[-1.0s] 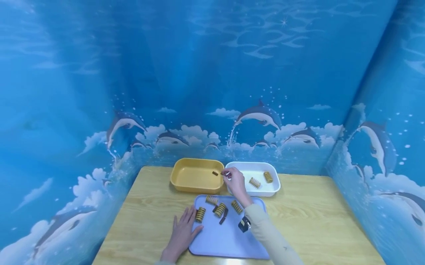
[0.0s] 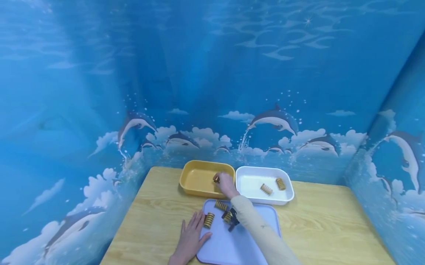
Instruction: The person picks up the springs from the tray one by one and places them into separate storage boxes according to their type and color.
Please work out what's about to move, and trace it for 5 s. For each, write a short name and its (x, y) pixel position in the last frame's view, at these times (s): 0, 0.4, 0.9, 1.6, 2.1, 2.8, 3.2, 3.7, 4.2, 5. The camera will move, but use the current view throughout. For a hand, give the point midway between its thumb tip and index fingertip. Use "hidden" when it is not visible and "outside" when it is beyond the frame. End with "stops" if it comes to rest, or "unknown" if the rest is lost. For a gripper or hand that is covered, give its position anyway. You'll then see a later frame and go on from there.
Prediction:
small brown spring: (216, 179) (217, 179) (226, 178) stops
yellow coil spring: (248, 214) (248, 214) (248, 214) (248, 214) (248, 214) (248, 214) (248, 213) (252, 208) (260, 201) (262, 185)
right hand: (214, 181) (217, 181) (224, 170) (244, 184) (248, 203) (245, 213) (244, 214) (249, 208) (257, 200) (260, 185)

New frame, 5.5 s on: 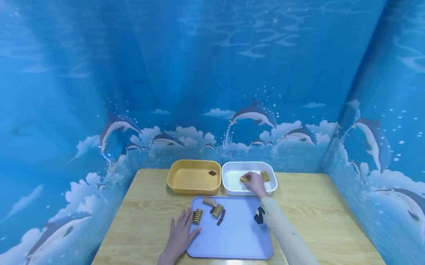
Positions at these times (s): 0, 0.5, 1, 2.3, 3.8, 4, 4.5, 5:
small brown spring: (223, 213) (223, 213) (223, 213) (223, 213) (226, 217) (229, 211) (234, 205) (233, 193)
right hand: (244, 181) (245, 178) (255, 173) (228, 202) (224, 217) (227, 213) (230, 206) (228, 194)

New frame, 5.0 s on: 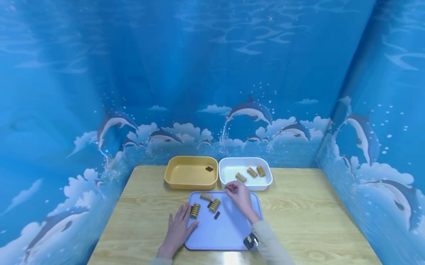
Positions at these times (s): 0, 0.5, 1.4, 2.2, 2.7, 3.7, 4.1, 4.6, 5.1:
small brown spring: (230, 188) (217, 168) (204, 170) (209, 168) hidden hidden hidden hidden hidden
small brown spring: (217, 215) (217, 215) (217, 215) (217, 215) (217, 215) (218, 217) (225, 210) (233, 202) (232, 192)
right hand: (225, 189) (212, 169) (203, 172) (216, 167) (223, 195) (215, 218) (220, 211) (228, 203) (228, 193)

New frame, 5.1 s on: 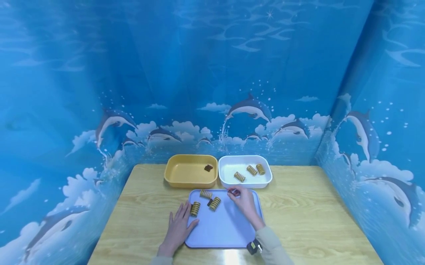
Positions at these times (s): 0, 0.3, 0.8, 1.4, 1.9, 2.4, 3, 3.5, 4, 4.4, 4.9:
small brown spring: (232, 191) (227, 182) (213, 169) (205, 167) (204, 170) (207, 172) stops
right hand: (227, 192) (222, 183) (210, 171) (203, 169) (205, 173) (207, 164) (217, 181) (210, 203) (214, 207) (212, 210) (214, 212)

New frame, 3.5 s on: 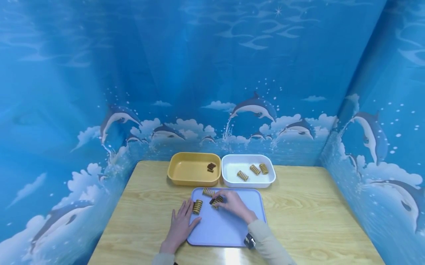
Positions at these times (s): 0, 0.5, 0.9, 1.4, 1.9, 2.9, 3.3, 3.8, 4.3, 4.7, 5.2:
yellow coil spring: (217, 202) (219, 204) (221, 207) (221, 209) (227, 200) (249, 166) (247, 164) (247, 169) (241, 172) stops
right hand: (213, 202) (217, 206) (215, 209) (216, 210) (222, 201) (245, 166) (244, 164) (245, 170) (251, 163) (248, 169) (235, 180)

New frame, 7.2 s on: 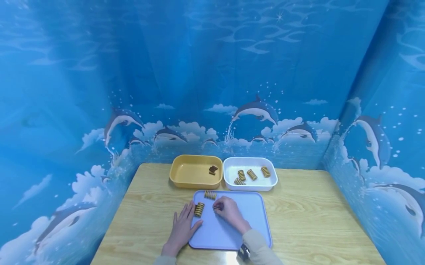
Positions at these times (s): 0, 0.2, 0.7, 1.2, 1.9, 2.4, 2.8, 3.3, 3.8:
small brown spring: (216, 208) (220, 202) (225, 197) (225, 186) (212, 166) (204, 179) (204, 179) hidden hidden
right hand: (214, 209) (216, 204) (221, 198) (222, 188) (210, 167) (206, 169) (204, 169) (213, 175) (213, 189)

